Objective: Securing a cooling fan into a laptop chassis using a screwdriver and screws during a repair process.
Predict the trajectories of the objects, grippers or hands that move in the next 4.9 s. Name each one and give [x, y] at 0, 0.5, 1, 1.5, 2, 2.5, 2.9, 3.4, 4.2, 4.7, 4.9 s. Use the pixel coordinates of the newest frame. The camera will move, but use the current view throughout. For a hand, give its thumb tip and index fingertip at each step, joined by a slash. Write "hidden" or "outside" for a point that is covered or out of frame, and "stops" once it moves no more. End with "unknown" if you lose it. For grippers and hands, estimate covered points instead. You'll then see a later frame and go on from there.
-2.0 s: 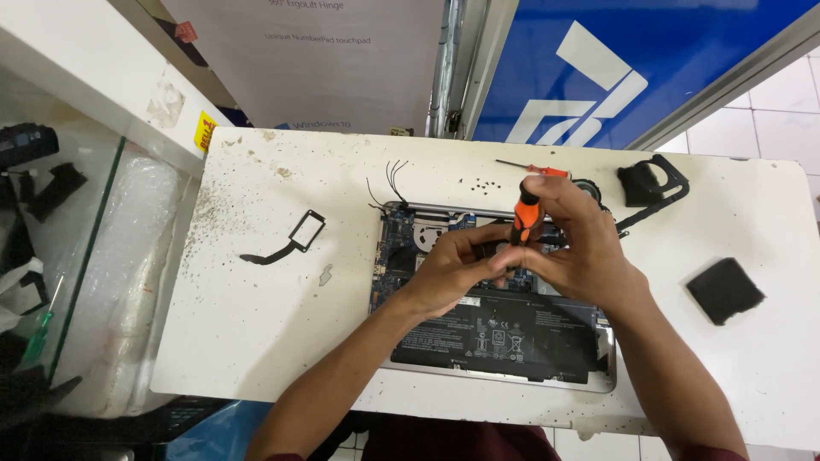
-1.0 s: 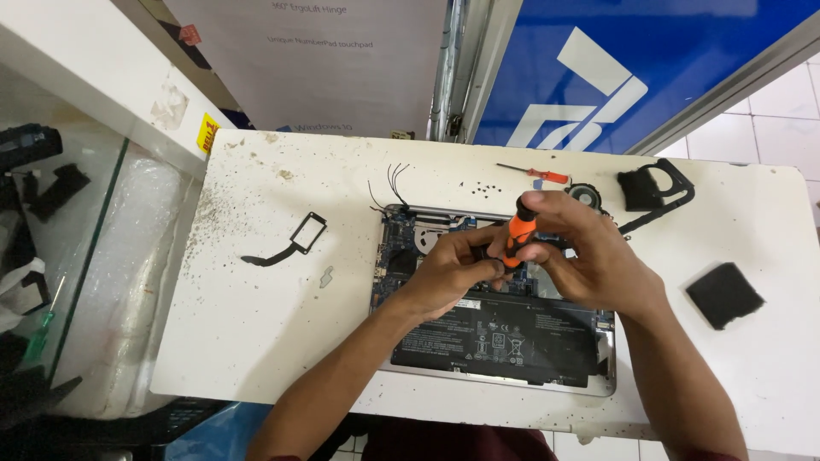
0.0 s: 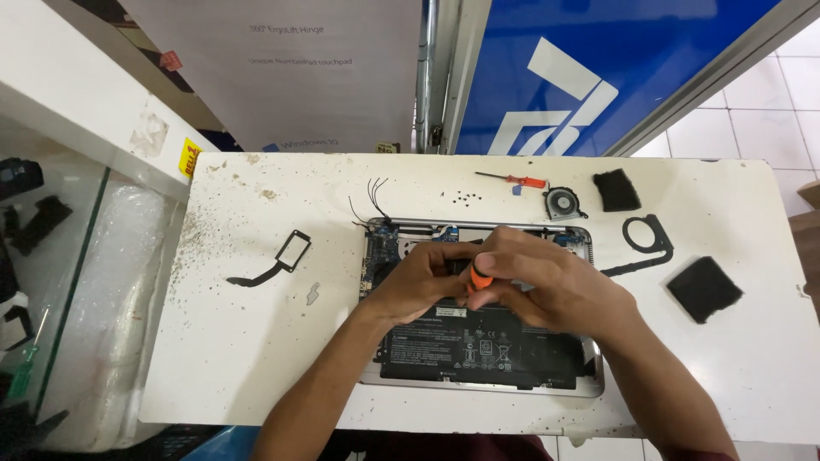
orange and black screwdriver: [480, 277] [488, 256] [493, 244] [497, 237] [491, 237] [490, 238] [484, 248] [473, 245] [486, 237] [490, 234] [491, 232]
left hand: [483, 291]/[500, 257] [479, 289]/[494, 256] [469, 284]/[491, 252] [467, 284]/[491, 250] [471, 281]/[489, 249] [478, 284]/[495, 253] [479, 280]/[494, 248] [476, 276]/[492, 243] [480, 280]/[481, 271] [475, 283]/[488, 266] [477, 279]/[492, 262]
right hand: [473, 303]/[472, 261] [476, 290]/[490, 231] [476, 277]/[505, 210] [476, 273]/[513, 197] [471, 278]/[506, 199] [477, 281]/[496, 205] [475, 286]/[488, 216] [473, 285]/[477, 216] [468, 276]/[494, 193] [472, 269]/[504, 182] [470, 268]/[506, 179]

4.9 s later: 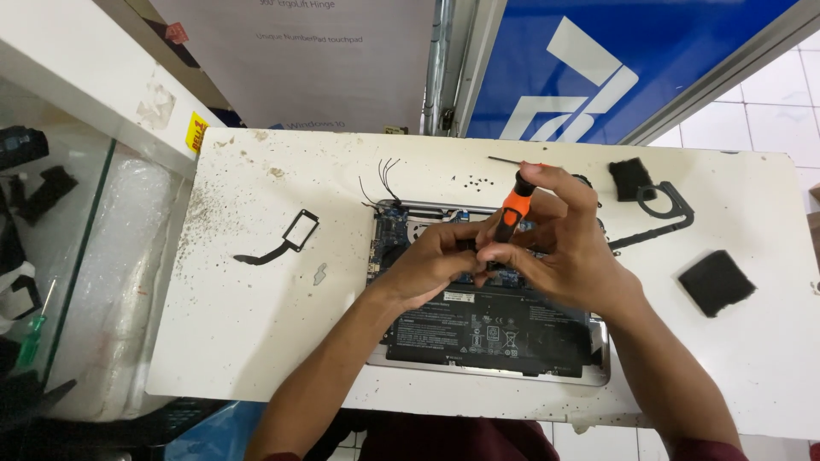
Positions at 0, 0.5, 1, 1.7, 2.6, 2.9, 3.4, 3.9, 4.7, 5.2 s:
orange and black screwdriver: [511, 214] [521, 206] [520, 205] [634, 157] [553, 206] [541, 198] [548, 206] [544, 212] [533, 213] [527, 209]
black heatsink and cooling fan assembly: [466, 245] [471, 242] [470, 242] [488, 240] [472, 211] [464, 191] [460, 187] [457, 195] [447, 203] [448, 208]
left hand: [490, 264]/[506, 246] [484, 257]/[503, 240] [483, 255]/[506, 238] [492, 263]/[515, 236] [466, 233]/[466, 192] [465, 216]/[442, 166] [442, 214]/[442, 204] [443, 215]/[437, 213] [442, 210]/[442, 210] [442, 212]/[434, 208]
right hand: [486, 251]/[530, 158] [494, 241]/[552, 151] [492, 241]/[552, 149] [578, 171]/[678, 114] [526, 235]/[533, 219] [515, 222]/[529, 213] [516, 211]/[544, 220] [514, 209]/[545, 223] [503, 201]/[545, 229] [525, 214]/[526, 221]

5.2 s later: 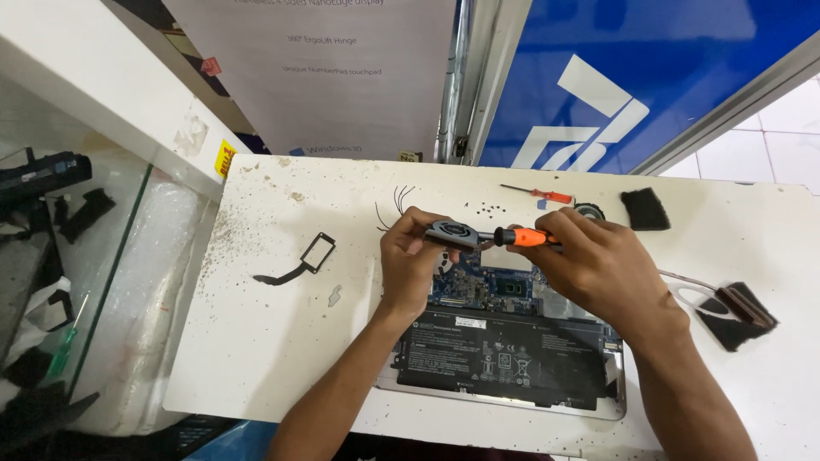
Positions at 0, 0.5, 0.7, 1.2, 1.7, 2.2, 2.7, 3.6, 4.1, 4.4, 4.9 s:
orange and black screwdriver: [536, 238] [537, 236] [542, 235] [546, 229] [539, 234] [540, 233] [553, 245] [597, 249] [492, 303] [543, 288] [564, 319]
black heatsink and cooling fan assembly: [459, 236] [461, 234] [465, 230] [471, 221] [466, 225] [470, 225] [482, 242] [454, 221] [455, 227] [455, 230] [474, 242]
left hand: [452, 238]/[445, 235] [455, 234]/[451, 235] [460, 238]/[456, 238] [465, 236]/[461, 232] [461, 233]/[462, 228] [472, 242]/[455, 214] [493, 260]/[493, 256] [445, 217]/[456, 212] [444, 215]/[458, 227] [446, 222]/[438, 230] [464, 232]/[467, 228]
right hand: [533, 242]/[534, 249] [534, 246]/[527, 249] [541, 253]/[524, 247] [545, 253]/[529, 244] [533, 255]/[527, 245] [533, 262]/[529, 253] [536, 285]/[548, 282] [569, 270]/[524, 264] [482, 335]/[485, 283] [525, 308]/[548, 266] [547, 325]/[604, 299]

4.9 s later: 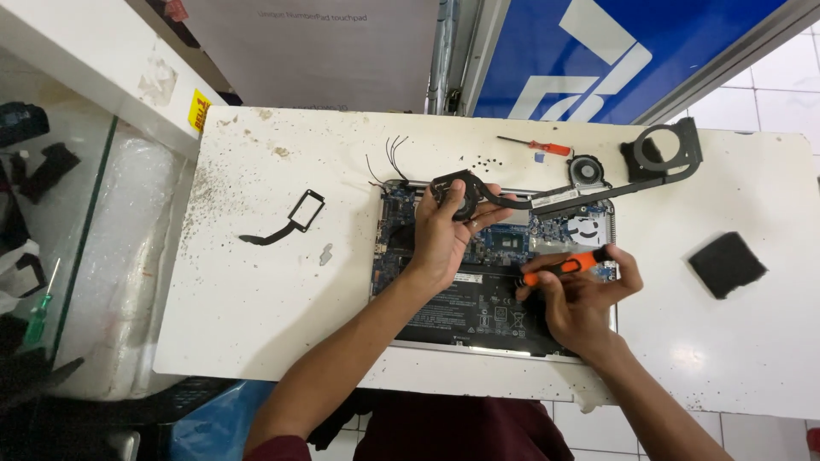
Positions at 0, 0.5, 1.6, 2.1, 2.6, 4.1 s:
orange and black screwdriver: [564, 266] [586, 260] [624, 212] [621, 213] [632, 219] [617, 226]
black heatsink and cooling fan assembly: [470, 192] [477, 199] [498, 213] [498, 216] [497, 216] [501, 224]
left hand: [460, 181]/[464, 178] [465, 184]/[479, 174] [520, 224]/[525, 211] [521, 224]/[529, 217] [521, 219]/[528, 215] [528, 230]/[529, 219]
right hand: [545, 274]/[605, 245] [562, 261]/[626, 243] [608, 211]/[690, 208] [604, 213]/[679, 206] [618, 217]/[709, 222] [596, 226]/[664, 231]

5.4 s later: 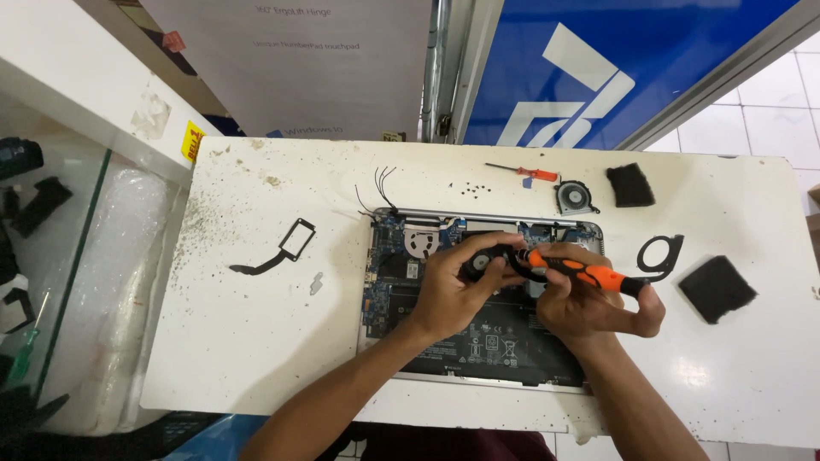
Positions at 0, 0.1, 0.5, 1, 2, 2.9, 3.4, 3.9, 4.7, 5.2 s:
orange and black screwdriver: [580, 271] [585, 274] [611, 265] [611, 268] [607, 274] [603, 277] [588, 277] [613, 275] [611, 274] [583, 271]
left hand: [505, 256]/[520, 231] [506, 255]/[518, 231] [503, 257]/[514, 244] [509, 262]/[518, 254] [514, 267]/[521, 256] [512, 269]/[515, 256] [515, 267]/[518, 255] [515, 267]/[525, 252] [513, 265]/[522, 251] [506, 256]/[519, 231]
right hand: [560, 275]/[648, 293] [561, 280]/[651, 300] [597, 267]/[686, 281] [593, 265]/[685, 287] [593, 268]/[682, 295] [588, 271]/[675, 301] [564, 275]/[650, 296] [590, 264]/[698, 301] [584, 266]/[688, 300] [552, 271]/[657, 294]

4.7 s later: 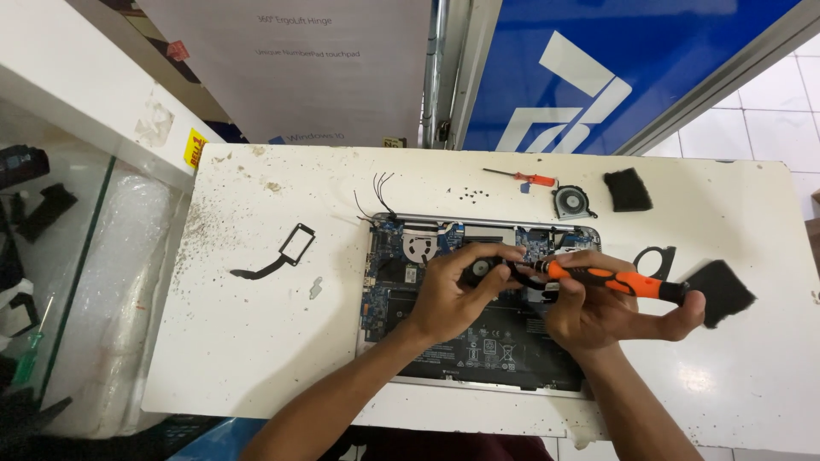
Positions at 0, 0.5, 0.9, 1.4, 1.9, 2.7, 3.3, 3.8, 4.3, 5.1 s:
orange and black screwdriver: [605, 279] [578, 276] [574, 276] [573, 277] [572, 278] [554, 292] [470, 219] [488, 211] stops
black heatsink and cooling fan assembly: [484, 266] [481, 262] [481, 264] [482, 265] [480, 266] [481, 268] [444, 244] [454, 243] stops
left hand: [509, 270]/[517, 256] [502, 262]/[515, 237] [501, 264]/[514, 239] [499, 266]/[514, 237] [500, 264]/[513, 240] [497, 264]/[513, 239] [461, 238]/[472, 214] [463, 241]/[474, 219] [469, 248]/[480, 223] [464, 249]/[476, 221]
right hand: [579, 271]/[680, 306] [548, 277]/[652, 299] [542, 276]/[643, 300] [543, 276]/[640, 302] [544, 278]/[638, 306] [519, 293]/[581, 287] [467, 232]/[470, 199] [482, 232]/[491, 192] [482, 228]/[488, 180] [478, 225]/[499, 179]

